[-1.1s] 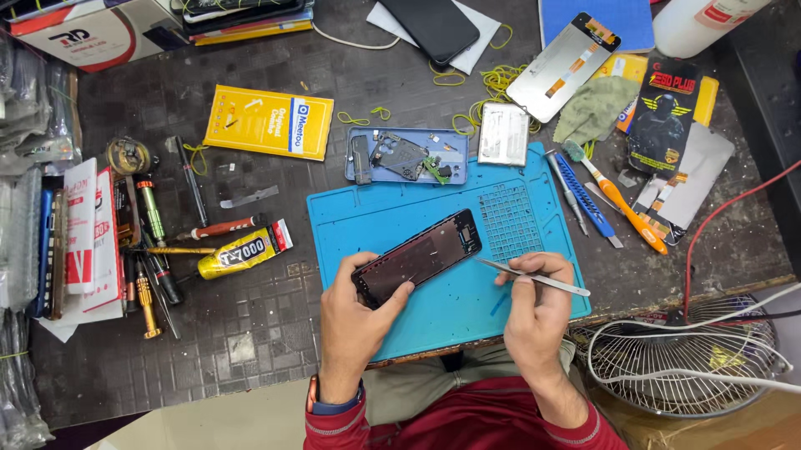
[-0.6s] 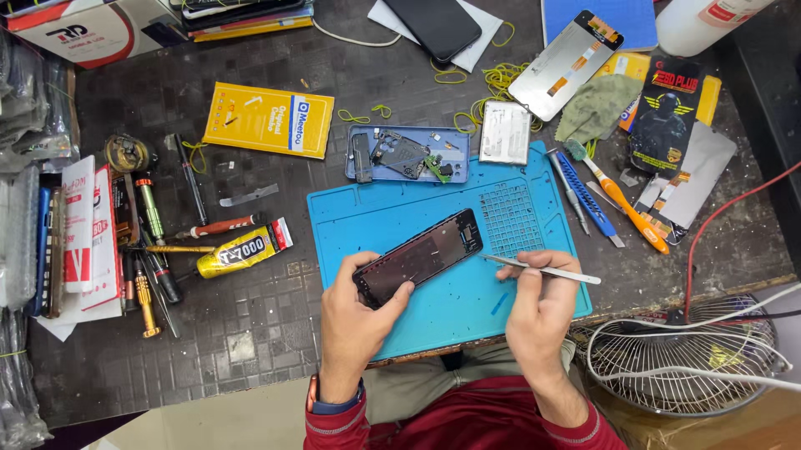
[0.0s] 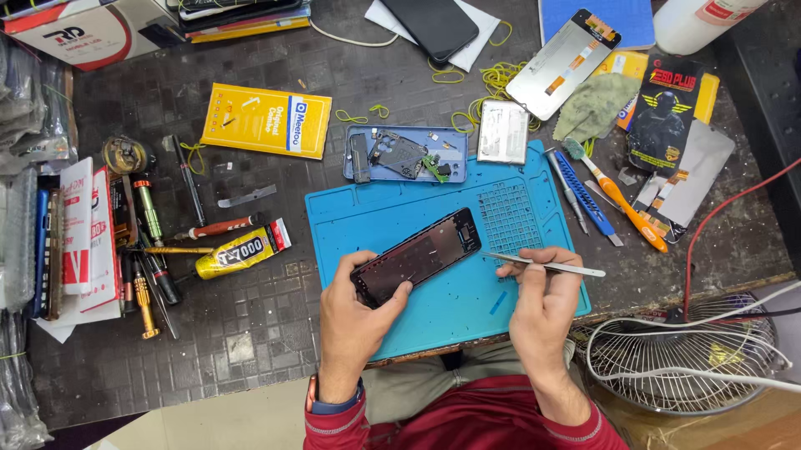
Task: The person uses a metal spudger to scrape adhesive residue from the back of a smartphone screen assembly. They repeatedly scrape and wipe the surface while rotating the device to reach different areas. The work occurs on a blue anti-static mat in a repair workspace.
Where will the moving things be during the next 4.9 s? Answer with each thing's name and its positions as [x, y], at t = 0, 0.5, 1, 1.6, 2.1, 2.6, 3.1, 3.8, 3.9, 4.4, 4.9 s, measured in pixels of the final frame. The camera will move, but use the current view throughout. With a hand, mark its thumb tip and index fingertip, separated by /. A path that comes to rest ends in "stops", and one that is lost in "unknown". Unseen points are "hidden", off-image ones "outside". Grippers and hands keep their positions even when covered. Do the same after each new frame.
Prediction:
metal tweezers: [544, 264] [542, 258] [535, 255] [532, 255] [504, 260] [475, 260] [476, 254] [485, 275] [483, 276] [472, 272] [465, 283]
right hand: [533, 265]/[537, 256] [532, 259]/[534, 248] [526, 254]/[527, 245] [524, 256]/[524, 247] [485, 267]/[490, 244] [483, 265]/[469, 245] [488, 260]/[472, 243] [470, 276]/[468, 259] [468, 276]/[464, 259] [471, 271]/[466, 252] [465, 278]/[449, 257]

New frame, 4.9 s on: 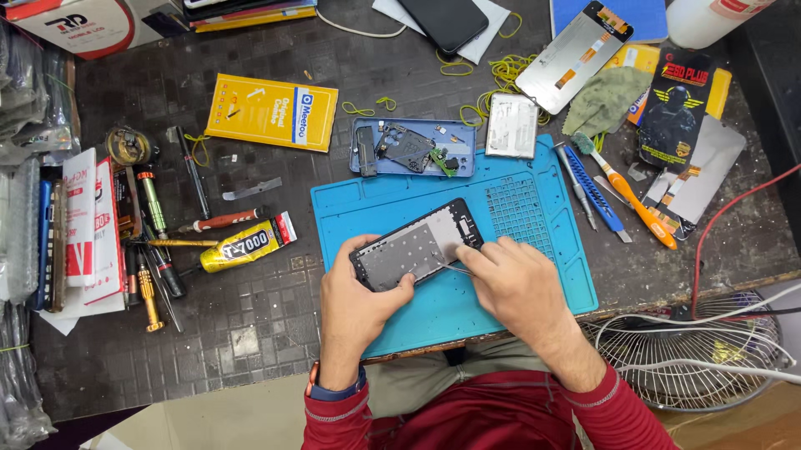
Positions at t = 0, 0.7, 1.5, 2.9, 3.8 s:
metal tweezers: [473, 275] [486, 270] [564, 242] [540, 260] [520, 298]
left hand: [410, 278]/[376, 240] [408, 278]/[373, 240] [413, 280]/[384, 248] [417, 276]/[398, 262] [417, 276]/[394, 259]
right hand: [473, 269]/[458, 248] [472, 265]/[470, 250] [555, 244]/[540, 249] [524, 254]/[518, 251] [495, 283]/[510, 284]

